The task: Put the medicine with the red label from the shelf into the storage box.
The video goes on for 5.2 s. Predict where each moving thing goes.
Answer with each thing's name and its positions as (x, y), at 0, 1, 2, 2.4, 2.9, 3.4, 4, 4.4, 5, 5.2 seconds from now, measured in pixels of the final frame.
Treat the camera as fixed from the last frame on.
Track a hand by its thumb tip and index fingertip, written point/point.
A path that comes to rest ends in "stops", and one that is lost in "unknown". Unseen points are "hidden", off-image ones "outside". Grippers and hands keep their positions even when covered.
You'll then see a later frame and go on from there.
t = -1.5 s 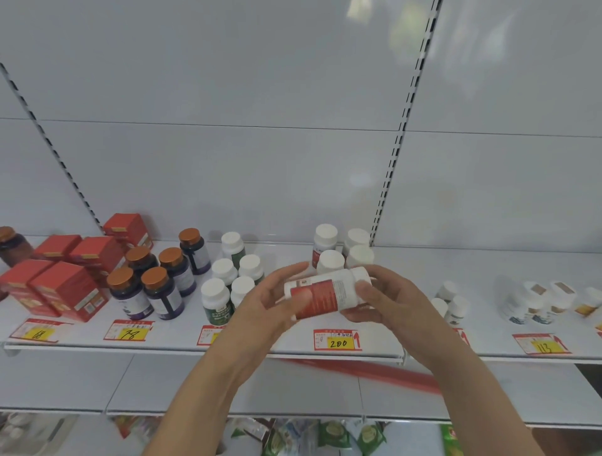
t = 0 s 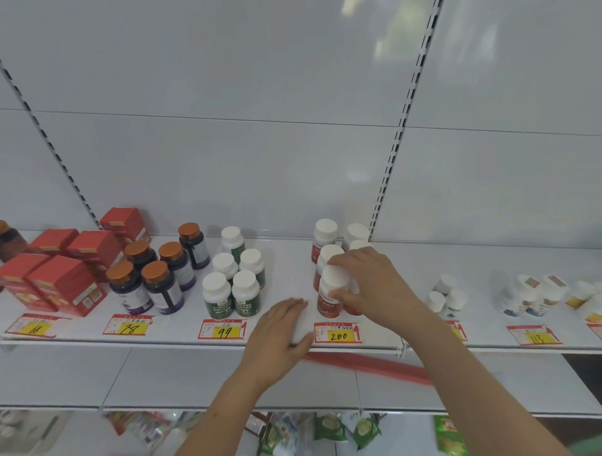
white bottle with red label: (325, 262) (317, 246) (325, 280) (322, 265) (318, 265) (321, 257) (329, 252) (333, 257) stops
white bottle with red label: (359, 247) (359, 247) (359, 247) (359, 247) (359, 247) (359, 247) (359, 247) (359, 247) (371, 245) (386, 220)
left hand: (315, 330)/(306, 298) (300, 307)/(302, 290) (291, 269)/(306, 283) (293, 272)/(304, 262) (328, 275)/(310, 243) (285, 266)/(303, 272) (308, 316)/(297, 291) (308, 315)/(298, 289) (308, 314)/(298, 287) (308, 300)/(301, 277)
right hand: (330, 291)/(328, 261) (319, 227)/(337, 234) (340, 287)/(330, 247) (346, 282)/(338, 246) (319, 301)/(317, 263) (338, 250)/(339, 230) (324, 254)/(327, 231) (343, 236)/(353, 230) (367, 237)/(382, 236) (402, 201)/(409, 202)

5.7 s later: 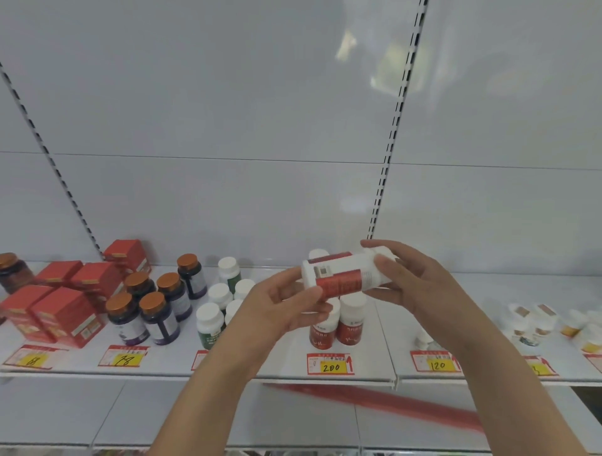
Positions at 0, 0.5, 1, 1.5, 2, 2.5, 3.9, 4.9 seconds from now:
white bottle with red label: (348, 273) (342, 280) (338, 293) (331, 290) (328, 287) (345, 268) (352, 284) (352, 284)
white bottle with red label: (334, 269) (334, 269) (334, 269) (334, 269) (334, 269) hidden (356, 260) (410, 264)
left hand: (320, 289)/(324, 272) (325, 298)/(322, 270) (311, 303)/(317, 283) (311, 299)/(306, 273) (309, 309)/(300, 274) (319, 311)/(307, 286) (300, 328)/(302, 309) (368, 278)/(368, 279)
right hand: (378, 260)/(361, 248) (366, 275)/(357, 247) (359, 288)/(346, 261) (348, 302)/(339, 266) (352, 291)/(349, 262) (359, 252)/(361, 231) (353, 253)/(365, 251) (403, 254)/(394, 235)

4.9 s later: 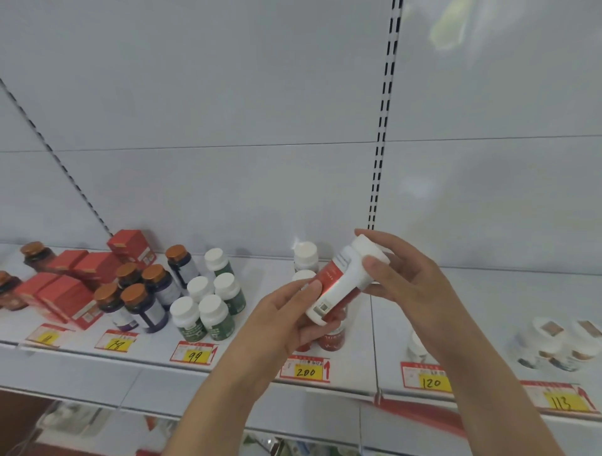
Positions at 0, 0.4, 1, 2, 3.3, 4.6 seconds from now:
white bottle with red label: (346, 279) (330, 299) (327, 285) (348, 240) (335, 260) (335, 260)
white bottle with red label: (306, 257) (306, 257) (306, 257) (306, 257) (306, 252) (341, 252)
left hand: (320, 286)/(331, 284) (321, 280)/(338, 289) (335, 311)/(322, 265) (275, 308)/(277, 290) (279, 314)/(284, 294) (330, 270)/(324, 253)
right hand: (364, 260)/(357, 235) (335, 273)/(340, 255) (358, 263)/(347, 250) (350, 230)/(355, 215) (301, 246)/(305, 232) (383, 253)/(375, 216)

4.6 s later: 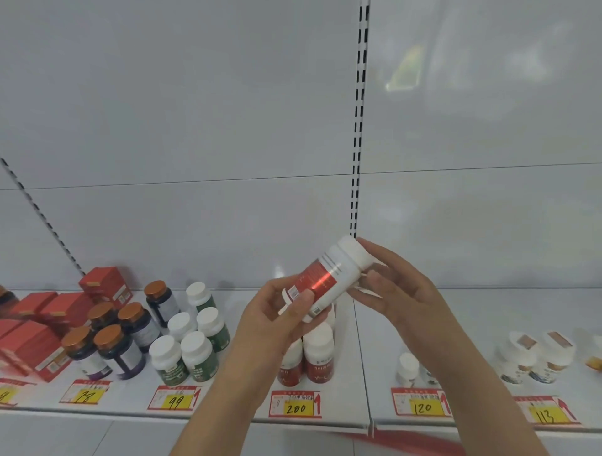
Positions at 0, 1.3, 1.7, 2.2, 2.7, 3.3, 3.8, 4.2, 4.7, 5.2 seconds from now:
white bottle with red label: (326, 278) (295, 258) (291, 261) (273, 263) (271, 253) outside outside outside outside outside
left hand: (317, 297)/(309, 281) (253, 304)/(254, 293) (257, 341)/(261, 323) (272, 281)/(264, 258) (259, 269)/(269, 256) outside outside outside unknown
right hand: (366, 277)/(356, 243) (291, 243)/(306, 237) (285, 246)/(301, 241) (276, 227)/(292, 251) (290, 237)/(284, 235) outside outside outside outside outside

